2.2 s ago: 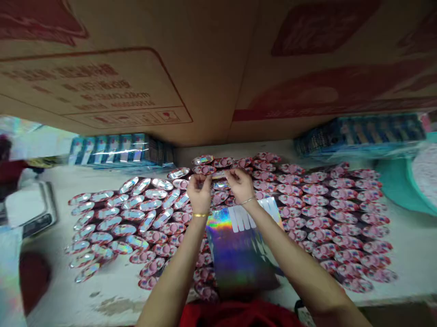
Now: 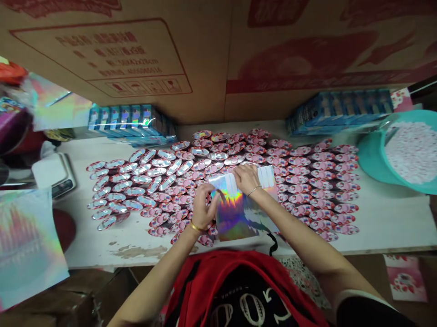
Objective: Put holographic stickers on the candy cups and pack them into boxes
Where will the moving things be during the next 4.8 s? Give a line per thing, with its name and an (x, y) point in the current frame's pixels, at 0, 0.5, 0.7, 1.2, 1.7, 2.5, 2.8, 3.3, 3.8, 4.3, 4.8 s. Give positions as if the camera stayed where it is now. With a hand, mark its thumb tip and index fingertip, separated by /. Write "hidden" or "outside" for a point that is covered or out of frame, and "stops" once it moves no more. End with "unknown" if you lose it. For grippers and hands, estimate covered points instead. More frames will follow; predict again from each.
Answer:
holographic sticker strip: hidden hidden hidden (190, 166) (193, 161) (214, 156) (220, 148) stops
left hand: (219, 194)/(219, 187) (221, 191)/(228, 178) (217, 190)/(211, 174) (206, 173)/(192, 164) (206, 172)/(194, 159) (206, 156)/(204, 160) (212, 145)/(210, 149) (209, 149)/(206, 145) (213, 183)/(214, 179) (217, 204)/(218, 201) (214, 186)/(218, 173)
right hand: (233, 172)/(234, 175) (233, 174)/(233, 178) (234, 176)/(232, 177) (222, 167)/(223, 174) (219, 163)/(220, 165) (220, 152)/(222, 158) (226, 142)/(226, 146) (231, 145)/(228, 135) (220, 179)/(220, 182) (223, 172)/(224, 175) (222, 174)/(222, 179)

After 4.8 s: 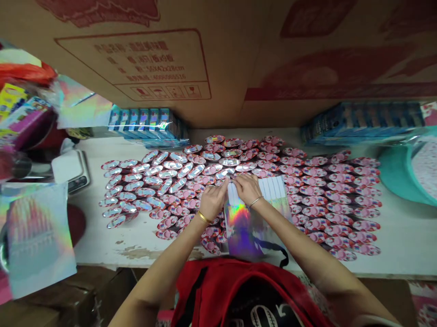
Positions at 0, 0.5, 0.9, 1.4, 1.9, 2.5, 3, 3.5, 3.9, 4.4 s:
holographic sticker sheet: (255, 216) (258, 213) (258, 213) (258, 213) (258, 213) (258, 213) (258, 213) (258, 213) (254, 215) (274, 260)
holographic sticker strip: hidden (215, 183) (212, 174) (212, 169) hidden hidden hidden hidden hidden hidden
holographic sticker strip: hidden (188, 168) (188, 166) (193, 162) (198, 167) (194, 163) (196, 160) (196, 160) hidden hidden
left hand: (225, 192)/(230, 179) (205, 183)/(186, 172) (205, 175)/(190, 167) (205, 173)/(193, 160) (194, 170)/(190, 172) (187, 160)/(184, 162) (190, 157)/(188, 158) (189, 159)/(180, 153) (229, 210)/(224, 204) (235, 255)/(223, 247)
right hand: (234, 179)/(234, 185) (228, 184)/(225, 180) (220, 171)/(221, 176) (219, 167)/(219, 168) (208, 164)/(210, 164) (201, 162)/(204, 167) (202, 159)/(203, 163) (217, 162)/(216, 153) (280, 202)/(287, 196) (328, 247)/(322, 220)

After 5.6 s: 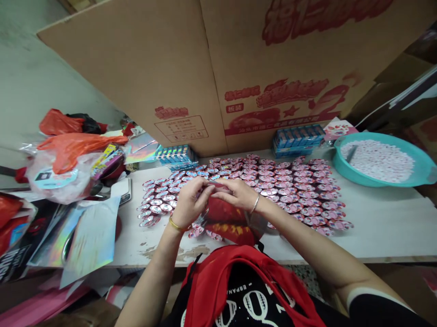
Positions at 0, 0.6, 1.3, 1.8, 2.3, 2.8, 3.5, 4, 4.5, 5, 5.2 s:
holographic sticker sheet: (231, 214) (241, 214) (241, 199) (239, 199) (241, 199) (254, 193) stops
holographic sticker strip: hidden hidden hidden hidden hidden (246, 179) (208, 183) stops
holographic sticker strip: hidden hidden hidden hidden hidden (233, 164) (194, 176) (200, 175) (201, 183) (200, 186) (202, 188)
left hand: (213, 187)/(210, 187) (227, 196)/(221, 189) (250, 180)/(250, 177) (256, 184)/(257, 185) (250, 178)/(257, 169) (242, 178)/(232, 165) (202, 184)/(195, 175) (204, 185)/(200, 174) (196, 183)/(194, 185) (196, 185)/(195, 187) (197, 187)/(196, 189)
right hand: (213, 195)/(208, 187) (240, 200)/(252, 202) (253, 175)/(254, 183) (256, 175)/(254, 181) (258, 175)/(255, 181) (269, 172)/(271, 175) (213, 182)/(214, 185) (213, 183)/(214, 183) (206, 181)/(208, 186) (206, 186)/(208, 189) (207, 189)/(208, 192)

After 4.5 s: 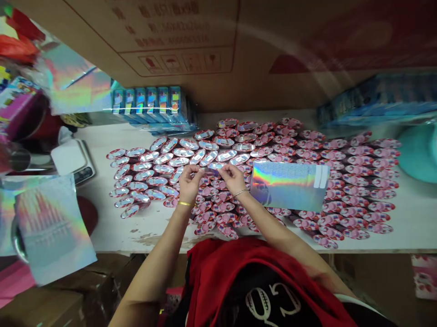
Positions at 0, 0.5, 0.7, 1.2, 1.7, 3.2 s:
holographic sticker sheet: (289, 186) (289, 186) (289, 186) (289, 186) (288, 190) (268, 199)
left hand: (202, 170)/(199, 172) (203, 173)/(200, 175) (202, 172)/(199, 175) (202, 171)/(193, 163) (285, 170)/(283, 172) (280, 192)/(291, 174)
right hand: (219, 167)/(221, 173) (218, 173)/(219, 175) (219, 175)/(219, 178) (220, 175)/(218, 163) (329, 167)/(336, 160) (297, 175)/(292, 177)

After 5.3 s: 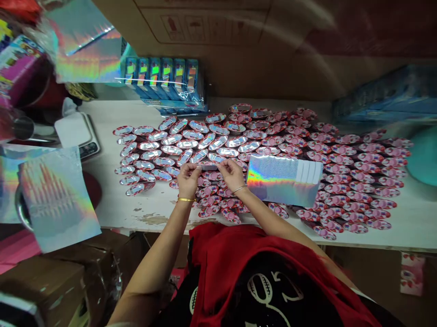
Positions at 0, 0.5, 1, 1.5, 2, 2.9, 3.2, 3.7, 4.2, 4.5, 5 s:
holographic sticker sheet: (283, 181) (283, 181) (283, 181) (277, 185) (259, 188) (262, 187) (264, 188) (268, 189) stops
holographic sticker strip: hidden hidden hidden hidden hidden hidden (246, 188) (212, 184) (213, 177) (210, 180) hidden
holographic sticker strip: hidden hidden hidden hidden hidden hidden (218, 169) (188, 168) (198, 162) (190, 169) (188, 172)
right hand: (218, 162)/(220, 168) (215, 164)/(216, 169) (221, 164)/(218, 151) (307, 161)/(302, 157) (277, 163)/(275, 169) (284, 162)/(281, 166) (277, 175)/(270, 170) (221, 181)/(222, 185) (222, 176)/(222, 173) (219, 175)/(222, 165) (196, 172)/(198, 177)

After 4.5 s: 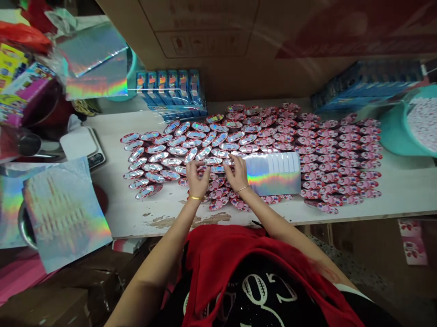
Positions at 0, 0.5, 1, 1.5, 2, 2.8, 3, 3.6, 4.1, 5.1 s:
holographic sticker sheet: (270, 174) (270, 174) (270, 174) (262, 176) (263, 179) (272, 179) (272, 182) (274, 188) (273, 185) (276, 179)
left hand: (208, 168)/(204, 164) (189, 166)/(188, 168) (190, 166)/(184, 161) (265, 159)/(264, 150) (259, 161)/(261, 158) (258, 167)/(266, 155) (258, 172)/(265, 160) (265, 178)/(267, 159) (264, 177)/(268, 158) (209, 188)/(192, 177)
right hand: (225, 163)/(226, 156) (204, 165)/(206, 170) (206, 167)/(205, 157) (282, 155)/(282, 144) (267, 152)/(266, 157) (273, 152)/(271, 156) (272, 155)/(271, 159) (276, 162)/(274, 166) (277, 158)/(274, 162) (222, 178)/(224, 180)

